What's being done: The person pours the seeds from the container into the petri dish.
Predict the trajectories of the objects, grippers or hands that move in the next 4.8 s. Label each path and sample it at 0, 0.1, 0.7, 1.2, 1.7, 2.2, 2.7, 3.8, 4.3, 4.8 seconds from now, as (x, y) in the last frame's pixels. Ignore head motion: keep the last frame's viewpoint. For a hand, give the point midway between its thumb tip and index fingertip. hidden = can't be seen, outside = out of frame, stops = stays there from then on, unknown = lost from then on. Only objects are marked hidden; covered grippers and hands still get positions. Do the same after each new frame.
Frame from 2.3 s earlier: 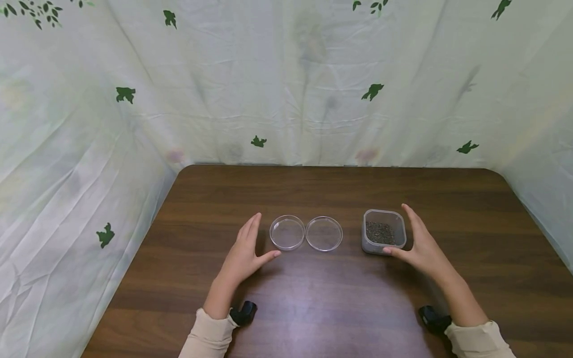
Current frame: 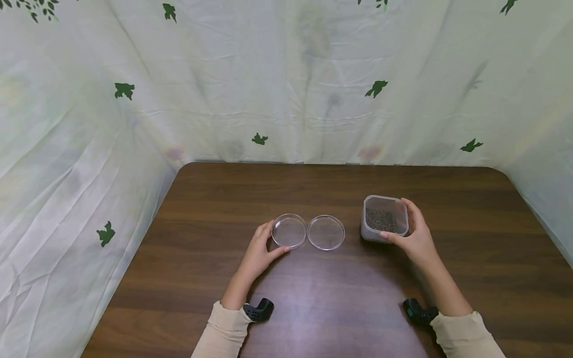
square plastic seed container: (384, 219) (382, 216) (359, 201) (337, 197) (323, 200) (312, 204) (307, 206) stops
right hand: (384, 215) (382, 213) (357, 200) (333, 196) (317, 199) (305, 204) (299, 208) (293, 213) (292, 213) unknown

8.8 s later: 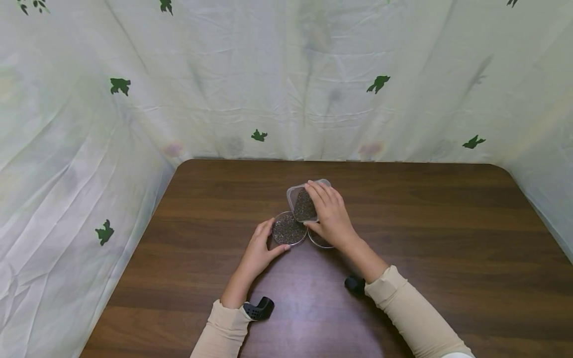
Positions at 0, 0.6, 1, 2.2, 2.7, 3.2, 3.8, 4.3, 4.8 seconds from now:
square plastic seed container: (309, 201) (314, 200) (321, 197) (355, 197) (371, 201) (384, 204) (391, 207) stops
right hand: (297, 205) (308, 200) (316, 196) (352, 196) (369, 198) (382, 203) (389, 206) (392, 206) (396, 204)

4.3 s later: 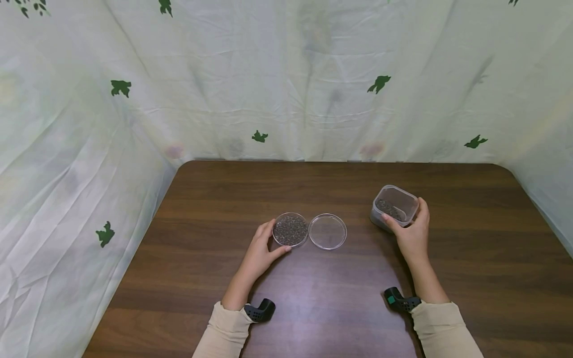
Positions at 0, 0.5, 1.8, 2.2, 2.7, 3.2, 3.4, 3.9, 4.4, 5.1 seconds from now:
right hand: (393, 207) (397, 205) (349, 219) (340, 226) (333, 230) (329, 231) (329, 232) (329, 231) (329, 231) (325, 228)

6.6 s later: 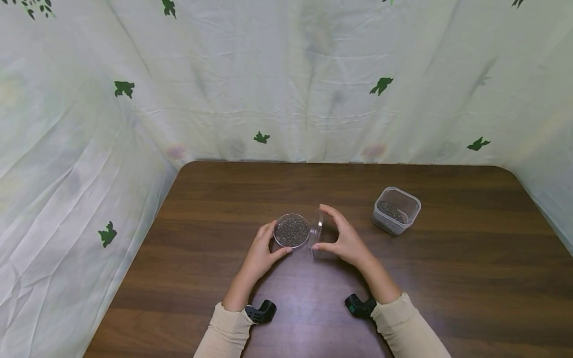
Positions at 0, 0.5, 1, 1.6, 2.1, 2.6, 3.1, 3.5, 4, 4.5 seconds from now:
clear petri dish lid: (316, 230) (314, 228) (311, 226) (306, 224) (300, 225) (295, 226) (293, 228) stops
right hand: (308, 226) (304, 225) (301, 224) (297, 223) (293, 225) (291, 227) stops

